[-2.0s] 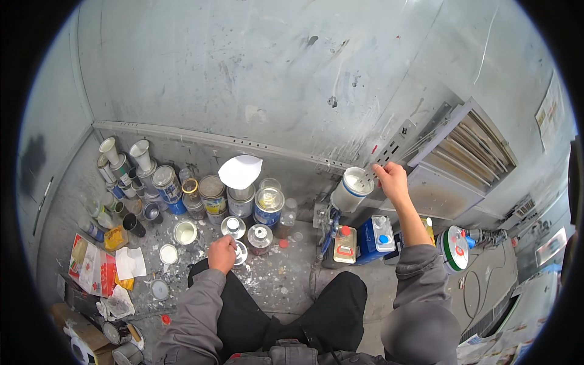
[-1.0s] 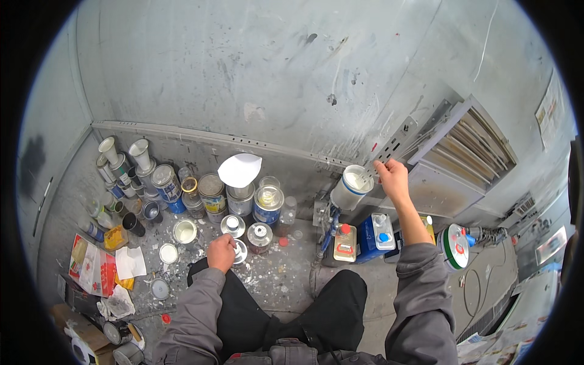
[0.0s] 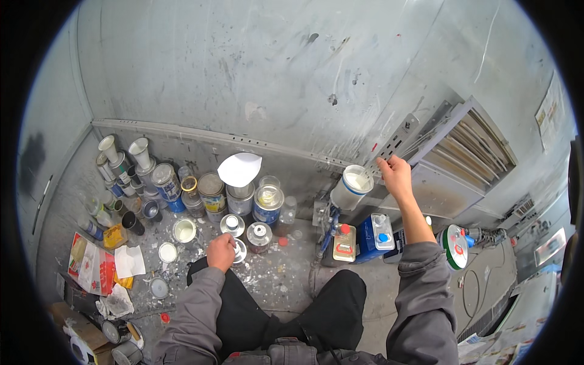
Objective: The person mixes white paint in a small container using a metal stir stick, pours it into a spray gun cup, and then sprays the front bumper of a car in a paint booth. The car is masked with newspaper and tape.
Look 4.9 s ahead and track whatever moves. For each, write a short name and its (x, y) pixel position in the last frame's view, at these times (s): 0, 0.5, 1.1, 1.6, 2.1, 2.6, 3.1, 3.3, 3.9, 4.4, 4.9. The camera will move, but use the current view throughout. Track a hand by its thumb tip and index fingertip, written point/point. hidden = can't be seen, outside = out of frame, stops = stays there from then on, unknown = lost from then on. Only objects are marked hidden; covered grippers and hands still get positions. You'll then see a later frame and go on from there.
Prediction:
perforated metal stir stick: (389, 148) (390, 146) (394, 149) (410, 148) (422, 131) (428, 121) (431, 116) (430, 115) (430, 113) (429, 113) (420, 145)
right hand: (378, 161)/(382, 168) (377, 158)/(381, 168) (378, 161)/(382, 172) (396, 153)/(397, 166) (417, 131)/(420, 146) (423, 119)/(426, 135) (425, 114)/(428, 130) (426, 114)/(429, 130) (426, 111)/(429, 127) (424, 112)/(429, 129) (410, 145)/(412, 161)

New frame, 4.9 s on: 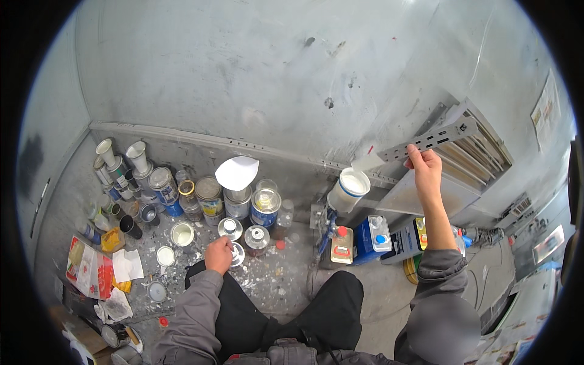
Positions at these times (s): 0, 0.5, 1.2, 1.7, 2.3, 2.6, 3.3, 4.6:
perforated metal stir stick: (415, 147) (411, 186) (414, 240) (415, 235) (408, 233) (416, 232) stops
blue spray gun with white cup: (337, 208) (337, 208) (337, 208) (337, 208) (337, 208) (337, 208) (339, 207) (324, 210)
round grey spray cup lid: (157, 292) (157, 292) (157, 292) (157, 292) (157, 292) (157, 292) (161, 295) (346, 178)
left hand: (225, 246)/(229, 247) (216, 246)/(219, 247) (172, 249)/(177, 248) (141, 306)/(142, 304) (158, 318)/(158, 319) (173, 316)/(176, 314) (169, 298)/(151, 283) (352, 195)/(346, 158)
right hand: (405, 146)/(408, 162) (412, 183)/(406, 191) (421, 241)/(416, 240) (422, 236)/(417, 235) (418, 236)/(413, 238) (418, 232)/(415, 233) (337, 239)/(344, 230) (306, 229)/(322, 218)

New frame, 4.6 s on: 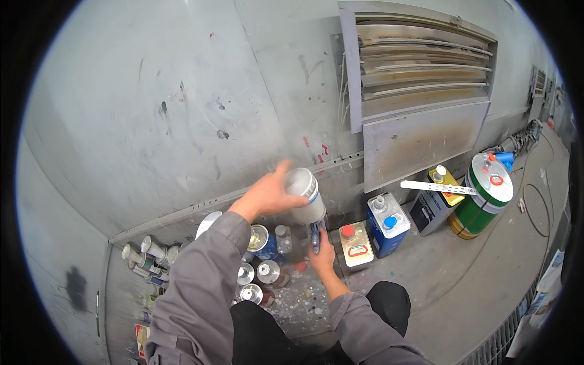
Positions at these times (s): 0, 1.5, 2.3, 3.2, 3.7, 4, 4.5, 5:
blue spray gun with white cup: (313, 221) (309, 223) (403, 292) hidden hidden hidden hidden hidden
round grey spray cup lid: (299, 185) (307, 191) (385, 268) hidden hidden hidden hidden hidden
long grey air hose: (527, 219) (418, 337) outside (446, 359) (490, 337) (497, 343) (523, 334) (479, 360)
left hand: (304, 204)/(287, 166) (317, 195)/(315, 179) (387, 268)/(416, 225) (456, 325)/(456, 320) (508, 308)/(512, 306) (507, 318)/(509, 321) (482, 338)/(479, 343) (479, 341)/(476, 347)
right hand: (309, 245)/(321, 227) (306, 249)/(317, 230) (392, 318)/(416, 293) unknown

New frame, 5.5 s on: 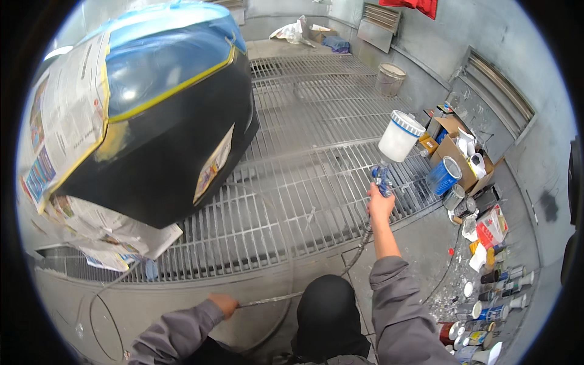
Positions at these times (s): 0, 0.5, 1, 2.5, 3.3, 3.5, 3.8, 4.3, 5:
blue spray gun with white cup: (388, 160) (353, 169) (354, 163) (280, 171) (258, 179) (259, 179) (297, 157) (225, 233) (200, 256)
round grey spray cup lid: (408, 122) (364, 128) (370, 121) (298, 119) (265, 125) (271, 120) (324, 111) (249, 201) (220, 226)
long grey air hose: (274, 299) (269, 306) (260, 303) (250, 317) (244, 321) (239, 320) (223, 307) (150, 310) (166, 333)
left hand: (229, 310)/(233, 307) (224, 310)/(231, 310) (219, 312)/(221, 309) (286, 227)/(281, 224) (272, 229)/(267, 228) (254, 261)/(245, 255) (195, 331)/(192, 323) (171, 312)/(170, 308) (180, 327)/(177, 324)
right hand: (373, 185)/(372, 190) (343, 196)/(347, 199) (341, 188)/(345, 192) (271, 204)/(272, 206) (255, 219)/(259, 215) (255, 212)/(258, 215) (283, 187)/(283, 191) (220, 254)/(222, 255) (198, 276)/(198, 277)

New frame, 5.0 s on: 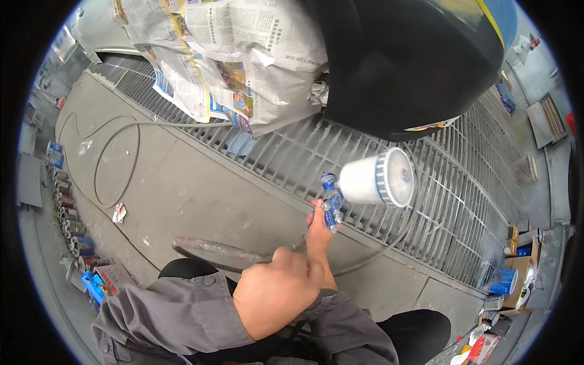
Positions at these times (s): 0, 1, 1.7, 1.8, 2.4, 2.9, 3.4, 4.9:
blue spray gun with white cup: (341, 184) (339, 170) (419, 194) (401, 188) (395, 179) (394, 179) (407, 162) (486, 173)
round grey spray cup lid: (398, 177) (396, 154) (471, 191) (457, 181) (456, 163) (449, 160) (472, 141) (542, 152)
long grey air hose: (228, 253) (234, 258) (246, 242) (245, 242) (241, 236) (245, 234) (246, 231) (260, 227)
left hand: (294, 282)/(296, 277) (301, 288)/(299, 281) (301, 283)/(296, 264) (300, 284)/(292, 263) (296, 282)/(288, 259) (294, 282)/(287, 259) (294, 286)/(291, 265) (304, 283)/(301, 264)
right hand: (319, 202)/(314, 203) (320, 193)/(321, 194) (390, 210)/(387, 212) (379, 208)/(378, 210) (376, 202)/(379, 204) (377, 203)/(381, 202) (387, 194)/(390, 192) (454, 203)/(450, 205)

